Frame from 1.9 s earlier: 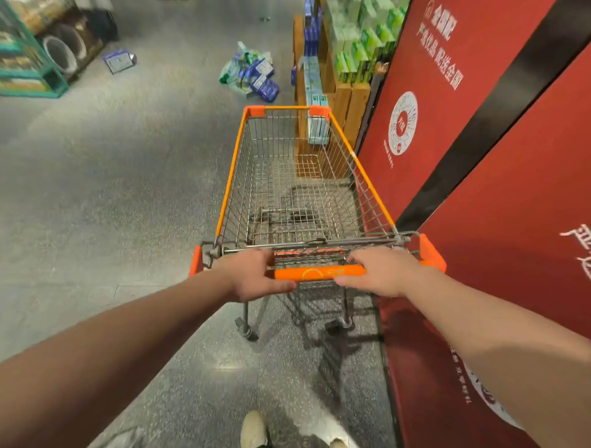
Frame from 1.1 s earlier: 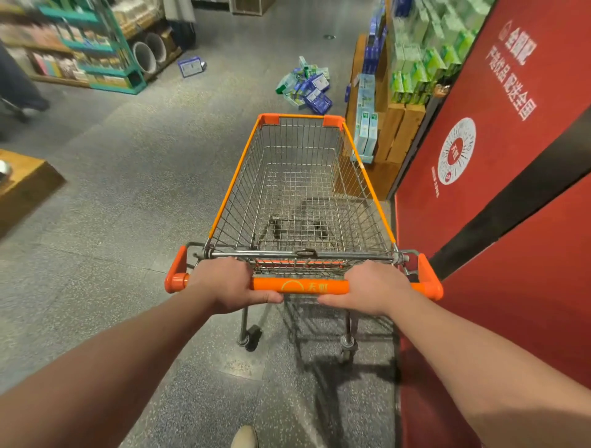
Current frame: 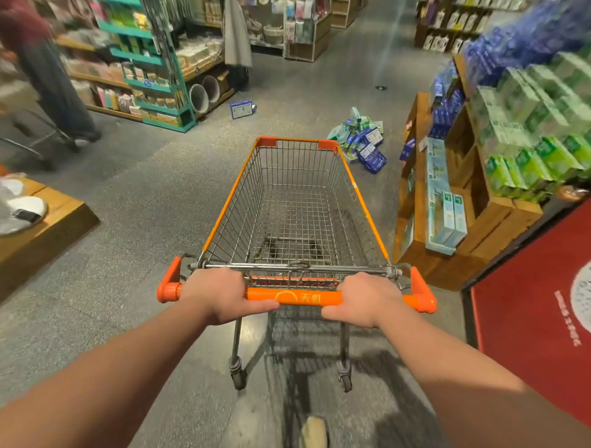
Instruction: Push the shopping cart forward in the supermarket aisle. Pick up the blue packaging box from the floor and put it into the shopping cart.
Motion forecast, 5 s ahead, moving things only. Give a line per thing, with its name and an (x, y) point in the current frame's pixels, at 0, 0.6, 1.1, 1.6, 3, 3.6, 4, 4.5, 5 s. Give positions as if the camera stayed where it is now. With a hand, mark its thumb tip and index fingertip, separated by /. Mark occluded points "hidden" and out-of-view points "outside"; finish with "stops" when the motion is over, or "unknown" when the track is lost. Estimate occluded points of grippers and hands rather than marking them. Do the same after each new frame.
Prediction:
orange-trimmed wire shopping cart: (295, 228) (262, 122) (250, 72) (257, 44) (258, 23) (267, 97) stops
left hand: (279, 308)/(227, 302) (250, 161)/(220, 167) (240, 99)/(220, 108) (245, 66)/(229, 73) (247, 30)/(239, 40) (304, 20)/(305, 24) (343, 31)/(342, 31) (369, 48)/(367, 50) (372, 98)/(370, 98)
right hand: (323, 310)/(351, 309) (277, 170)/(294, 175) (254, 98)/(275, 110) (255, 62)/(272, 74) (259, 31)/(265, 39) (313, 22)/(322, 28) (354, 29)/(362, 34) (373, 48)/(379, 51) (378, 95)/(382, 98)

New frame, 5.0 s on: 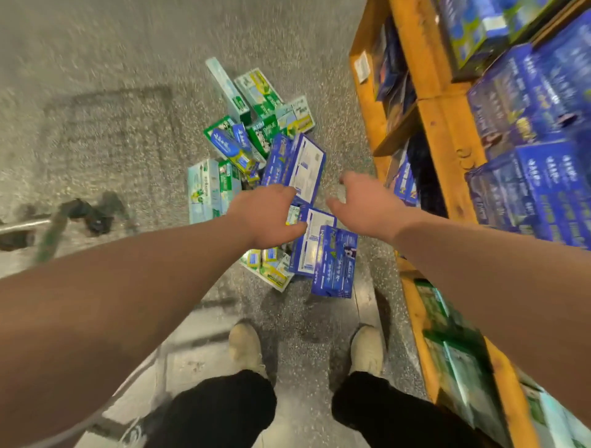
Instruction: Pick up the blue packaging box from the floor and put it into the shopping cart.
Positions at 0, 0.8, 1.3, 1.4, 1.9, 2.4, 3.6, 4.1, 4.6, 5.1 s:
blue toothpaste multipack boxes: (325, 253) (324, 256) (332, 249) (333, 248) (343, 246) (343, 245) hidden hidden hidden outside
left hand: (307, 223)/(290, 195) (313, 241)/(301, 226) (354, 250)/(327, 226) (352, 259)/(325, 223) (355, 263)/(331, 234) (348, 263)/(331, 244) unknown
right hand: (329, 198)/(342, 184) (315, 246)/(334, 229) (340, 232)/(343, 225) (343, 231)/(343, 227) (350, 241)/(329, 224) (353, 240)/(335, 229) unknown

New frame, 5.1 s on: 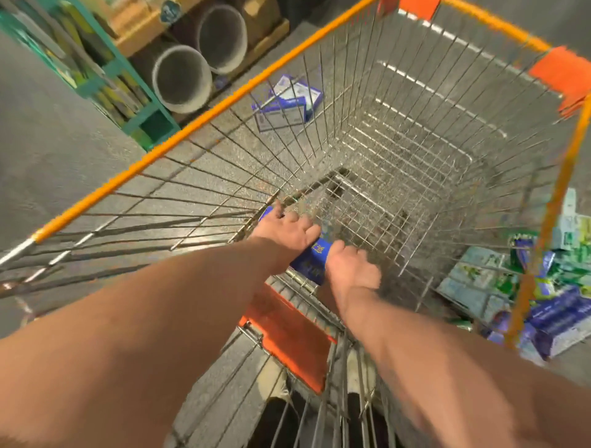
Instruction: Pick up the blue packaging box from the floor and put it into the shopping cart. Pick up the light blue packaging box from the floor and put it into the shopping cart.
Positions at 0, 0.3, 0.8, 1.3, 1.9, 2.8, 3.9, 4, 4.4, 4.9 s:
blue toothpaste multipack boxes: (311, 258) (305, 274) (298, 285) (307, 301) (315, 309) stops
left hand: (281, 248)/(308, 227) (288, 257)/(313, 242) (290, 297)/(302, 256) (292, 306)/(305, 268) (534, 434)/(458, 238) unknown
right hand: (346, 258)/(343, 251) (310, 311)/(320, 296) (325, 316)/(315, 301) (323, 290)/(327, 278) outside/(586, 249) unknown

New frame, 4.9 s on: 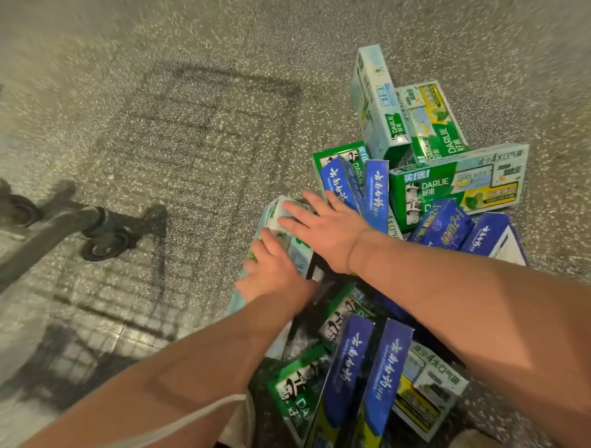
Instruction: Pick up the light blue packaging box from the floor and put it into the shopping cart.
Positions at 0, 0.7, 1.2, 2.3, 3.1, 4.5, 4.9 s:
light blue Darlie toothpaste boxes: (277, 263) (250, 267) (250, 270) hidden hidden hidden outside
left hand: (320, 282)/(259, 228) (270, 285)/(214, 244) (250, 297)/(202, 268) unknown
right hand: (326, 251)/(280, 210) (272, 245)/(220, 227) (269, 252)/(218, 238) unknown

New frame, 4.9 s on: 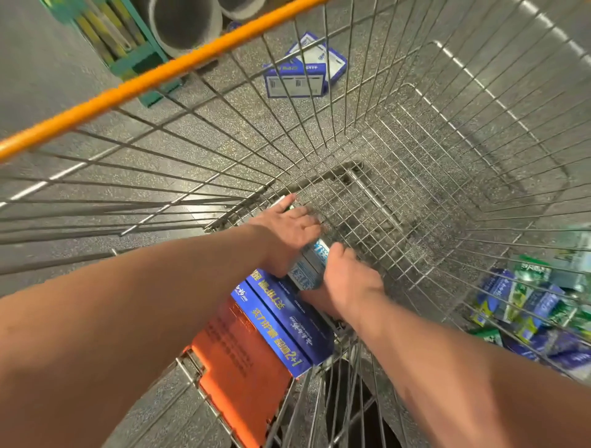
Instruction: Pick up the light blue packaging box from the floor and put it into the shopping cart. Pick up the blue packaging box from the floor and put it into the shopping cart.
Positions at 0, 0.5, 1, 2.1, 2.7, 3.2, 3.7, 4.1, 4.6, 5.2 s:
blue toothpaste multipack boxes: (561, 351) (561, 351) (561, 351) (561, 351) (561, 351) (561, 351) (553, 372) (538, 362) (546, 360) (556, 355)
left hand: (299, 247)/(322, 223) (289, 255)/(319, 223) (226, 279)/(284, 199) unknown
right hand: (324, 273)/(338, 255) (333, 276)/(338, 252) (357, 289)/(399, 236) unknown

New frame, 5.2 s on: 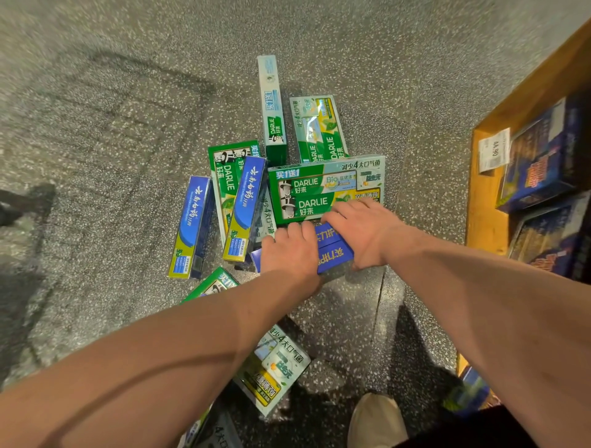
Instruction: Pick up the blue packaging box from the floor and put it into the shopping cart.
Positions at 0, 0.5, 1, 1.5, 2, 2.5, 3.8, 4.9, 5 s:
blue toothpaste multipack boxes: (330, 249) (327, 247) (361, 251) hidden hidden hidden hidden hidden hidden
left hand: (323, 269)/(304, 225) (311, 269)/(298, 233) (332, 273)/(326, 219) unknown
right hand: (350, 267)/(325, 219) (347, 259)/(330, 229) (397, 266)/(383, 217) unknown

